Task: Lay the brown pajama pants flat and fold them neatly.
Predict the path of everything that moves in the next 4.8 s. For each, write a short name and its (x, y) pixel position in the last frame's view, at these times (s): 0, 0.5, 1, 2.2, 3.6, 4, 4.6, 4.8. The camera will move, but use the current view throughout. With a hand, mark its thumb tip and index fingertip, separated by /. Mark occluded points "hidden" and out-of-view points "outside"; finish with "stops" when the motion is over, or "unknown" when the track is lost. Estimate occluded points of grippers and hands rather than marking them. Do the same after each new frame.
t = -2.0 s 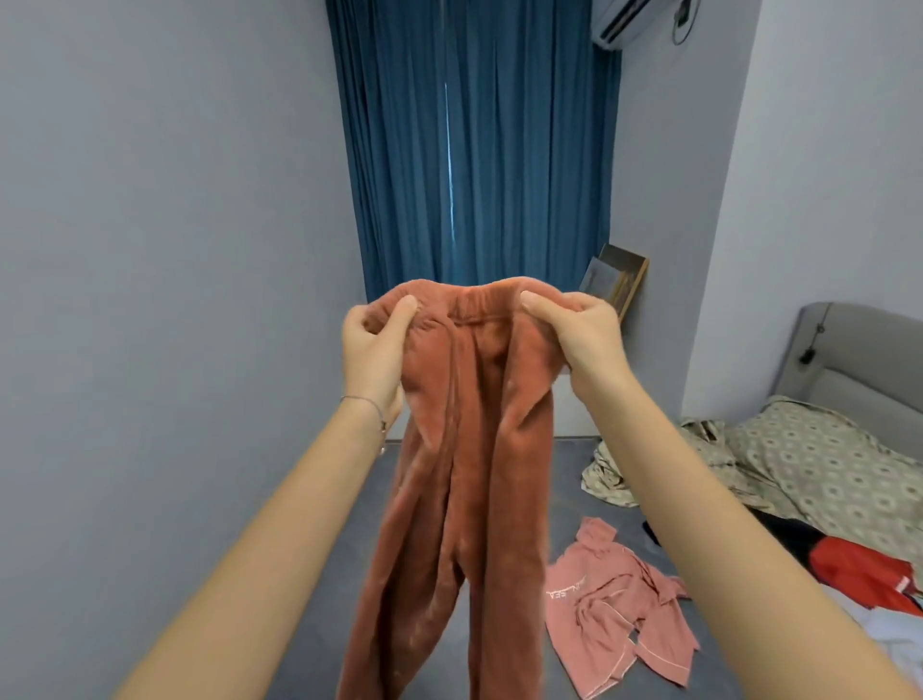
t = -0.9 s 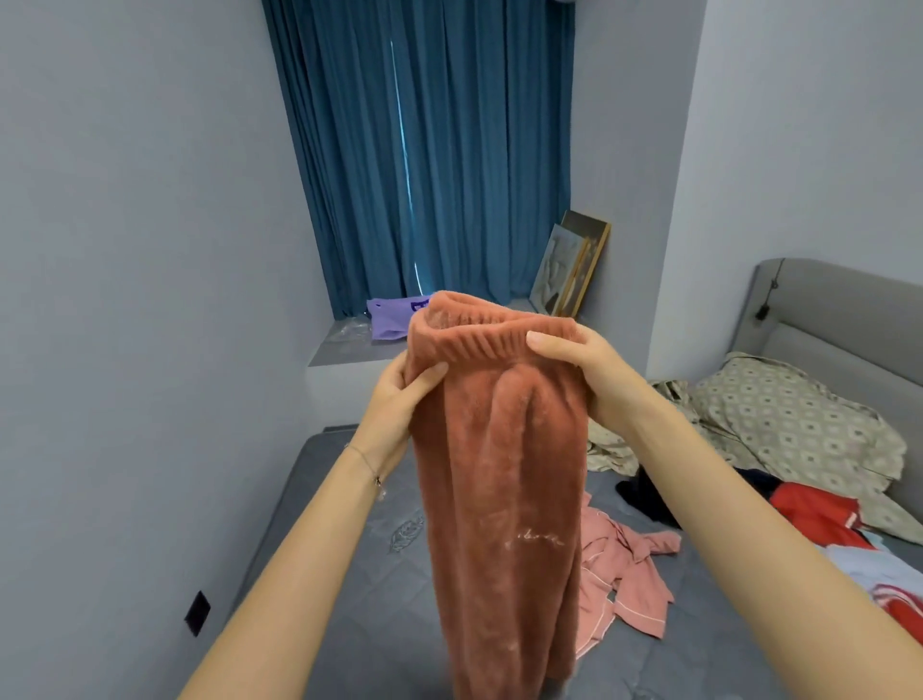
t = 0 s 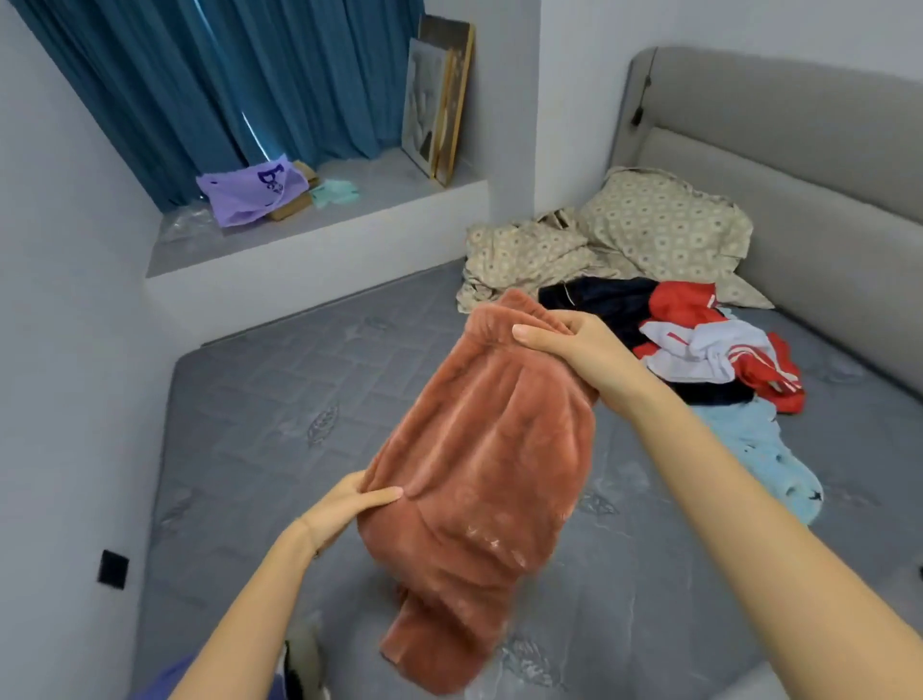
brown fleece pajama pants: (483, 483) (526, 543) (561, 534) (565, 536) (518, 559) (517, 557) (521, 558) (514, 552)
left hand: (404, 493)/(410, 479) (513, 519)/(509, 517) (576, 479)/(569, 478) (409, 587)/(401, 569) (332, 587)/(324, 594) (357, 552)/(338, 538) (402, 622)/(397, 620) (374, 578)/(367, 587)
right hand: (510, 331)/(511, 340) (624, 484)/(636, 488) (685, 464)/(690, 465) (500, 536)/(507, 501) (490, 516)/(497, 495) (490, 527)/(496, 512) (498, 519)/(504, 519) (498, 509)/(510, 516)

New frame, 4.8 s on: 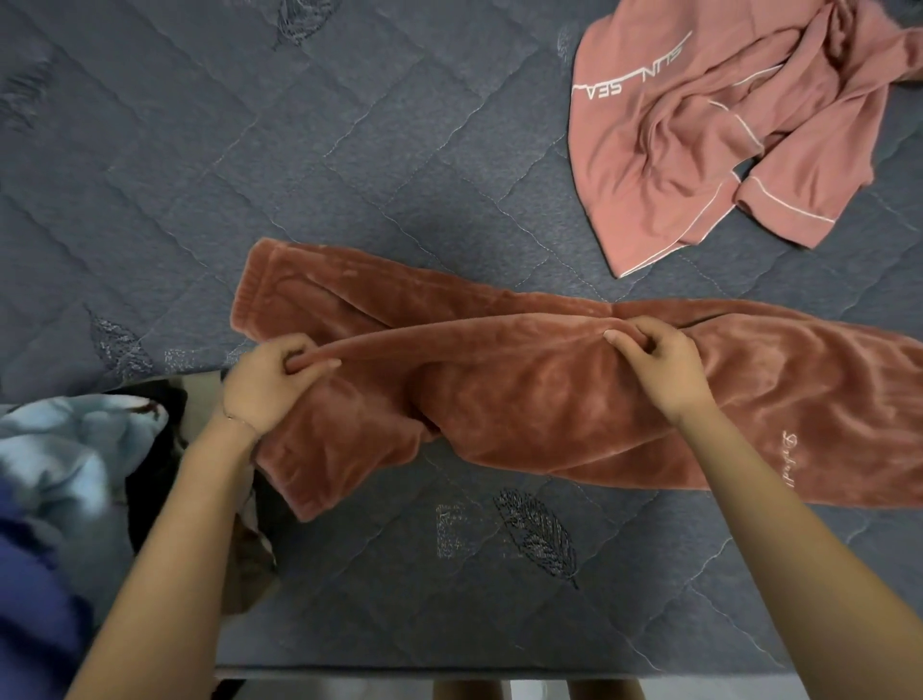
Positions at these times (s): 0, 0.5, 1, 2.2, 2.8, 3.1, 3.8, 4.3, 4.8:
brown fleece pajama pants: (591, 397) (584, 360) (579, 369) (632, 376) (632, 376) (636, 374) (588, 363) (519, 346) (442, 348)
left hand: (337, 361)/(320, 373) (331, 248)/(284, 234) (298, 273)/(259, 267) (656, 369)/(658, 308) (770, 415)/(789, 356) (779, 412)/(803, 354) (845, 339)/(826, 324) (535, 322)/(529, 300) (288, 316)/(276, 314)
right hand: (606, 331)/(627, 356) (609, 290)/(620, 286) (605, 322)/(640, 282) (753, 365)/(790, 321) outside (918, 414)/outside (784, 380)/(900, 319) (620, 380)/(642, 319) (470, 364)/(488, 297)

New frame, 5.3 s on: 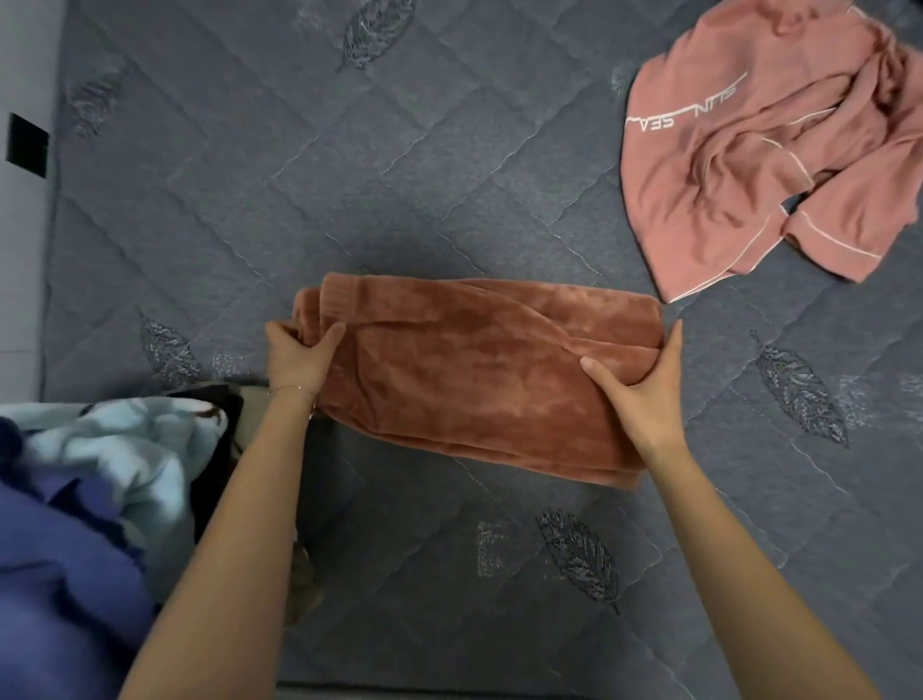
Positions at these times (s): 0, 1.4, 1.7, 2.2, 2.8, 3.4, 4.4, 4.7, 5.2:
brown fleece pajama pants: (483, 375) (593, 414) (588, 408) (583, 407) (570, 399) (583, 399) (493, 376) (481, 379) (481, 382)
left hand: (344, 326)/(302, 328) (513, 388)/(481, 334) (801, 395)/(803, 359) (850, 357)/(842, 372) (757, 352)/(755, 325) (705, 410)/(701, 349) (485, 409)/(463, 373) (472, 403)/(420, 347) (500, 410)/(439, 337)
right hand: (577, 360)/(675, 317) (764, 429)/(810, 395) (785, 445)/(800, 418) (761, 506)/(774, 502) (809, 451)/(800, 436) (787, 418)/(789, 399) (574, 386)/(597, 315) (514, 377)/(538, 309) (491, 334)/(519, 290)

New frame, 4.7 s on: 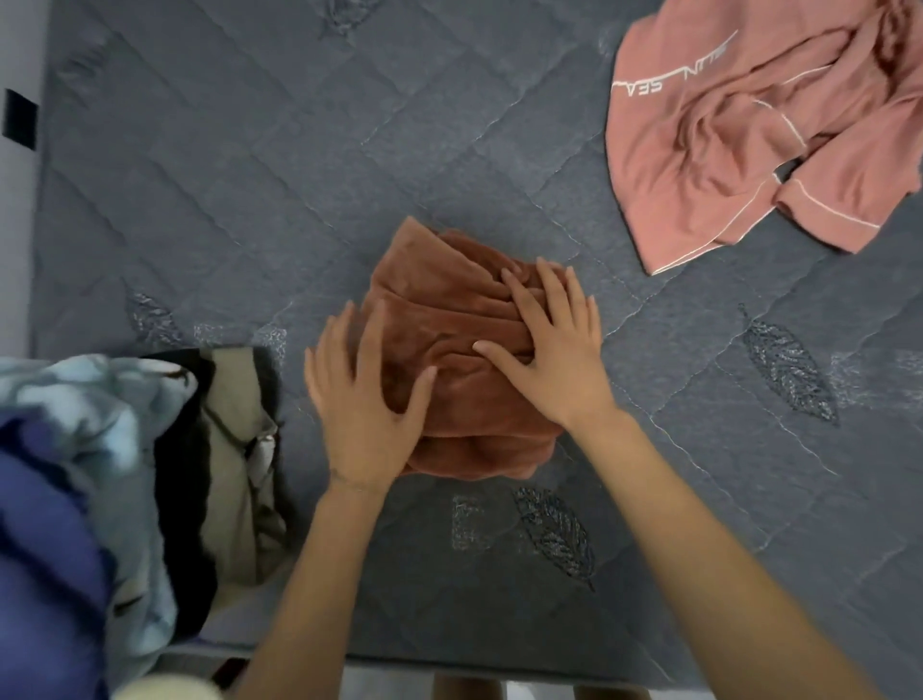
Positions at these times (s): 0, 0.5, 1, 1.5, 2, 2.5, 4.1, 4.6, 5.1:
brown fleece pajama pants: (461, 354) (449, 349) (462, 386) (472, 398) (462, 390) (459, 397) hidden hidden outside
left hand: (432, 364)/(381, 307) (470, 378)/(409, 304) (432, 390)/(412, 401) (368, 360)/(330, 357) (351, 318)/(351, 344) (356, 378)/(329, 377) unknown
right hand: (477, 341)/(506, 273) (462, 301)/(495, 259) (488, 371)/(492, 344) (552, 345)/(585, 343) (570, 307)/(583, 363) (583, 359)/(577, 367) unknown

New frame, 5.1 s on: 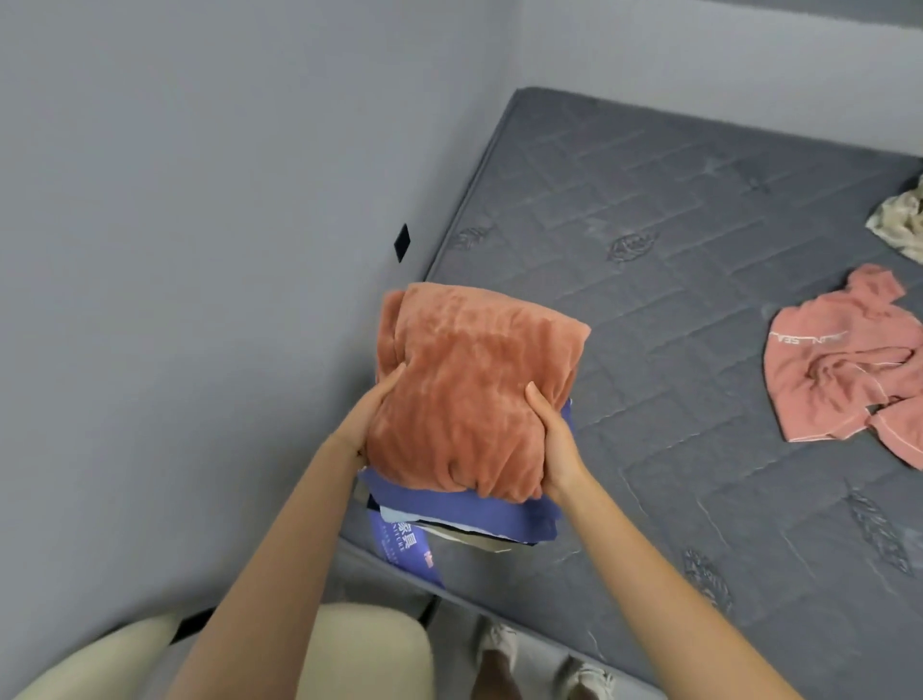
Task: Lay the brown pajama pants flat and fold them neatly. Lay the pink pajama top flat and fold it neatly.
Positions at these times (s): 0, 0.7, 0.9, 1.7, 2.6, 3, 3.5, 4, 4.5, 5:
pink pajama top with white piping: (851, 364) (851, 364) (851, 364) (851, 364) (851, 364) (853, 367) (859, 386) (897, 414) (906, 491) outside
left hand: (407, 368)/(419, 374) (427, 382)/(424, 388) (420, 373)/(411, 377) (745, 404)/(708, 353) (817, 418)/(800, 379) (795, 417)/(789, 413) (836, 468)/(826, 462) (890, 522)/(873, 512) outside outside
right hand: (519, 386)/(518, 385) (513, 395)/(526, 388) (525, 395)/(533, 390) (795, 429)/(839, 389) (889, 441)/outside (847, 435)/(872, 439) (861, 434)/(867, 443) (906, 496)/outside outside outside

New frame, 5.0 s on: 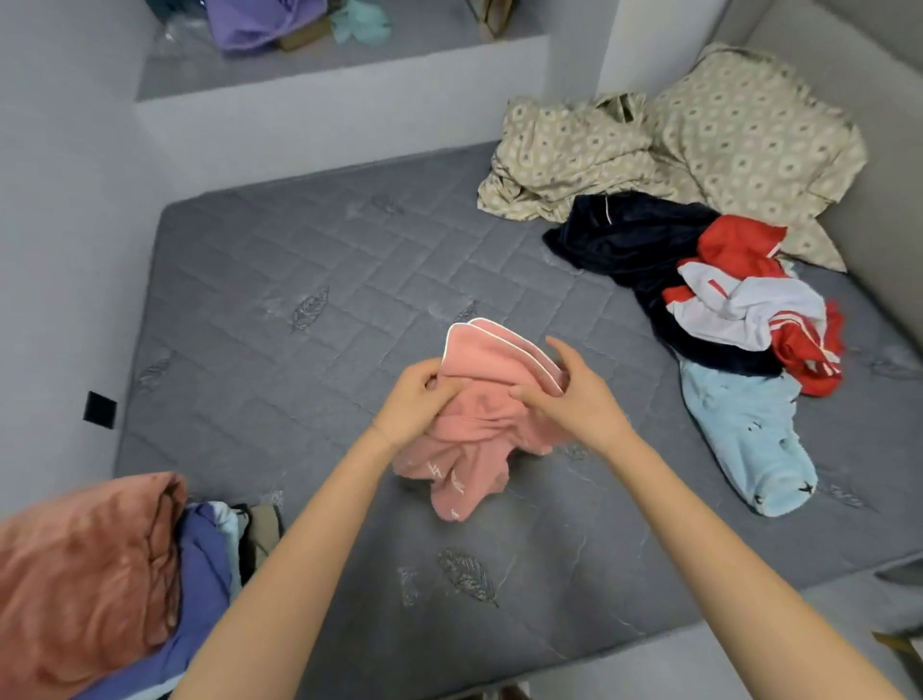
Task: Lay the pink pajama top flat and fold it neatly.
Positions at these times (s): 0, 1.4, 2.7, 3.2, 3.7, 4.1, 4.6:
pink pajama top with white piping: (483, 411) (456, 368) (411, 397) (497, 461) (565, 580) (551, 553) (528, 551)
left hand: (465, 382)/(473, 375) (350, 277)/(355, 271) (321, 326)/(306, 347) (431, 378)/(426, 420) (592, 501)/(578, 519) (492, 483)/(506, 487) (503, 504)/(484, 477)
right hand: (510, 390)/(543, 341) (480, 172)/(470, 191) (488, 303)/(531, 339) (702, 376)/(683, 385) (699, 490)/(767, 531) (727, 468)/(738, 482) (611, 462)/(604, 448)

